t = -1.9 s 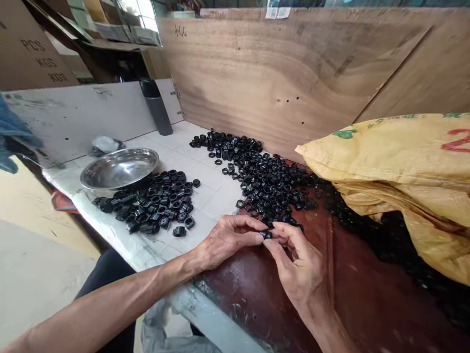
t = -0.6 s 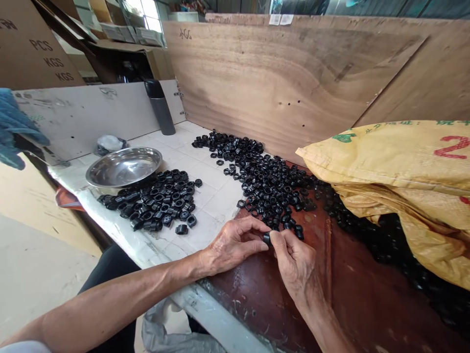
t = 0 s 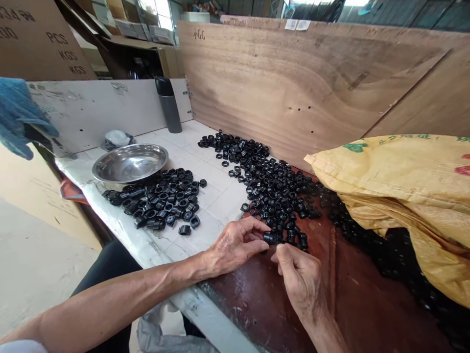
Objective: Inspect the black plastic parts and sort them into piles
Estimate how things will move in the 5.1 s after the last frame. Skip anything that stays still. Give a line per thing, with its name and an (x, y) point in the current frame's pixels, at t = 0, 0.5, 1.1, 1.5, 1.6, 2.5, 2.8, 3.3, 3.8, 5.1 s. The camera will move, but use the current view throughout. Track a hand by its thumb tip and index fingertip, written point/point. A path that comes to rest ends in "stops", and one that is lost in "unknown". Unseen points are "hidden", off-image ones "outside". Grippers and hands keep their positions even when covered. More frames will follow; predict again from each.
black plastic square casing: (270, 238) (271, 241) (206, 230) stops
black plastic square casing: hidden hidden (264, 249) (274, 247) (273, 246) (272, 238) (272, 241) (273, 246) (273, 239) (273, 239)
left hand: (270, 246)/(269, 234) (268, 247)/(272, 237) (238, 238)/(241, 242) (262, 245)/(264, 248) (260, 249)/(262, 250) (276, 245)/(273, 235) (274, 249)/(274, 238) (277, 253)/(276, 241) (276, 247)/(274, 236) (275, 247)/(273, 235)
right hand: (281, 244)/(276, 267) (272, 244)/(270, 242) (269, 255)/(269, 246) (273, 251)/(272, 247) (274, 250)/(270, 242) (277, 241)/(275, 236) (277, 241)/(273, 244) (282, 239)/(277, 252) (283, 241)/(275, 253) (277, 241)/(274, 245)

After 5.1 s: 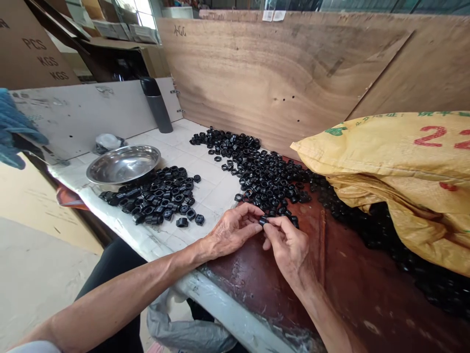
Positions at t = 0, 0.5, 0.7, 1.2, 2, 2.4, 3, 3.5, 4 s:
black plastic square casing: (263, 222) (263, 229) (262, 231) (232, 228) (192, 224) stops
black plastic square casing: hidden hidden hidden hidden (261, 226) (267, 219) (258, 219) (262, 222) (262, 224)
left hand: (264, 227)/(263, 218) (259, 231)/(266, 225) (252, 241)/(265, 243) (222, 219)/(217, 224) (254, 223)/(257, 216) (259, 223)/(261, 212) (261, 227)/(257, 215) (263, 224)/(262, 219) (263, 230)/(256, 232)
right hand: (267, 222)/(265, 227) (266, 222)/(265, 233) (263, 227)/(263, 239) (264, 235)/(261, 228) (266, 235)/(261, 233) (268, 223)/(268, 214) (263, 225)/(265, 220) (264, 220)/(262, 225) (264, 220)/(263, 221)

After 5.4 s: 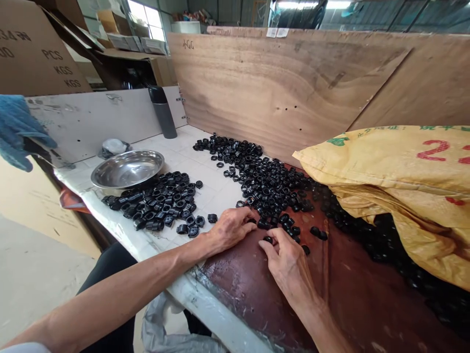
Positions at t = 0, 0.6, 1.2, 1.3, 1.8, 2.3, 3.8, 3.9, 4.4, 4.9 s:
black plastic square casing: (268, 240) (271, 236) (255, 293) stops
black plastic square casing: (263, 224) (266, 223) (265, 230) (267, 229) (266, 230) (268, 236) (267, 231) (266, 229) (261, 240) (202, 238)
left hand: (256, 224)/(257, 222) (265, 232)/(264, 220) (270, 236)/(271, 226) (269, 232)/(270, 225) (269, 236)/(270, 228) (268, 243)/(271, 232) (267, 237)/(268, 228) (267, 234)/(267, 227) (256, 246)/(264, 239) (202, 241)/(203, 237)
right hand: (264, 240)/(265, 239) (263, 235)/(269, 232) (269, 233)/(270, 229) (271, 234)/(269, 226) (273, 232)/(274, 225) (272, 232)/(272, 234) (271, 232)/(270, 239) (271, 233)/(270, 233) (259, 239)/(262, 248) (244, 253)/(249, 257)

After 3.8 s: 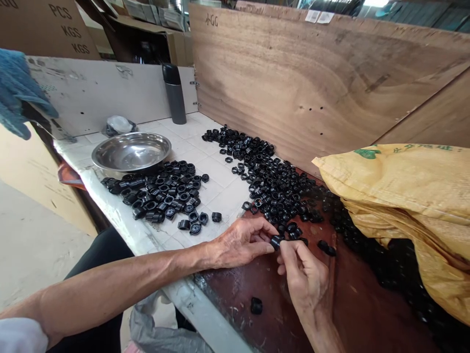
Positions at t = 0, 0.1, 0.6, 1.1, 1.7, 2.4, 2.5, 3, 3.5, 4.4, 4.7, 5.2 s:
black plastic square casing: (217, 217) (217, 217) (217, 217) (217, 217) (233, 233) (244, 260) (245, 261) (245, 263) (245, 262) (243, 264) (235, 262) (222, 237)
black plastic square casing: (256, 306) (256, 306) (256, 306) (256, 306) (256, 306) (256, 306) (256, 306) (256, 306) (256, 306) (256, 306) (252, 319) (270, 286)
black plastic square casing: (276, 241) (275, 239) (268, 251) (204, 238) (164, 231) stops
left hand: (278, 249)/(278, 238) (278, 247)/(277, 237) (263, 257)/(273, 250) (205, 242)/(205, 237) (234, 235)/(234, 230) (248, 269)/(248, 254) (247, 273)/(246, 256) (245, 265)/(249, 254) (243, 258)/(252, 258) (251, 276)/(251, 259) (241, 267)/(243, 254) (231, 225)/(228, 209)
right hand: (281, 243)/(277, 249) (281, 244)/(278, 243) (269, 251)/(269, 260) (248, 262)/(252, 264) (250, 261)/(254, 246) (249, 266)/(248, 256) (250, 265)/(248, 256) (252, 259)/(245, 257) (251, 258)/(241, 258) (247, 263)/(242, 257) (258, 305)/(265, 293) (266, 279)/(262, 275)

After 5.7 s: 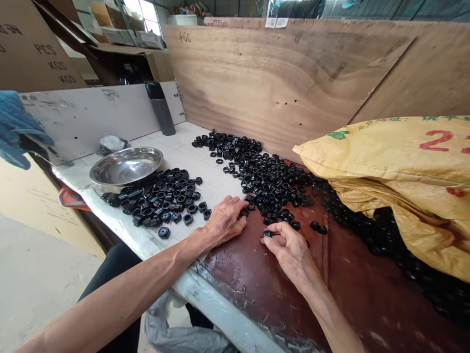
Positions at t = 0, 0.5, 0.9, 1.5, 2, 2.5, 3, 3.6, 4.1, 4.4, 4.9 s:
black plastic square casing: (267, 234) (266, 223) (265, 222) (266, 225) (262, 220) (262, 223) (264, 222) (263, 221) (262, 233) (231, 216) (222, 213)
left hand: (242, 215)/(249, 207) (264, 224)/(265, 216) (267, 227)/(270, 222) (267, 231)/(271, 224) (266, 226)/(267, 222) (266, 228)/(268, 223) (268, 229)/(269, 224) (267, 227)/(267, 222) (254, 240)/(267, 234) (231, 220)/(227, 220) (238, 210)/(239, 214)
right hand: (265, 236)/(266, 232) (266, 226)/(268, 222) (269, 225)/(271, 218) (276, 222)/(271, 241) (268, 227)/(267, 244) (271, 227)/(271, 242) (268, 227)/(267, 229) (269, 228)/(269, 232) (262, 230)/(263, 242) (268, 232)/(269, 226) (274, 232)/(272, 229)

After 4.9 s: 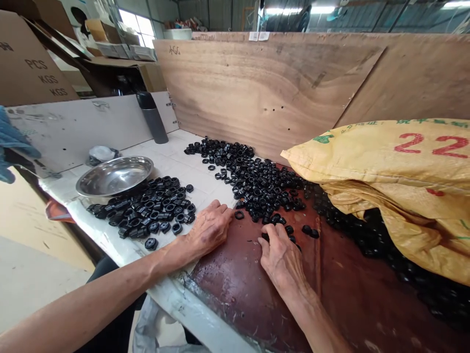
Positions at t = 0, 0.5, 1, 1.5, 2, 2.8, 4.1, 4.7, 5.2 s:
black plastic square casing: (210, 221) (200, 218) stops
black plastic square casing: (265, 236) (267, 235) (258, 228) (254, 229) (258, 238) (255, 230) (254, 230) (256, 230) (258, 235)
black plastic ring: (239, 215) (240, 216) (246, 222) hidden hidden hidden hidden hidden hidden
left hand: (228, 217)/(229, 221) (239, 220)/(240, 218) (253, 228)/(255, 222) (254, 233)/(259, 226) (258, 242)/(261, 236) (255, 233)/(259, 227) (252, 233)/(260, 227) (257, 233)/(259, 227) (257, 237)/(263, 231)
right hand: (265, 238)/(263, 235) (265, 236)/(264, 234) (257, 231)/(260, 225) (260, 232)/(263, 222) (264, 230)/(261, 236) (257, 230)/(257, 231) (260, 232)/(257, 235) (262, 233)/(262, 226) (266, 229)/(264, 226)

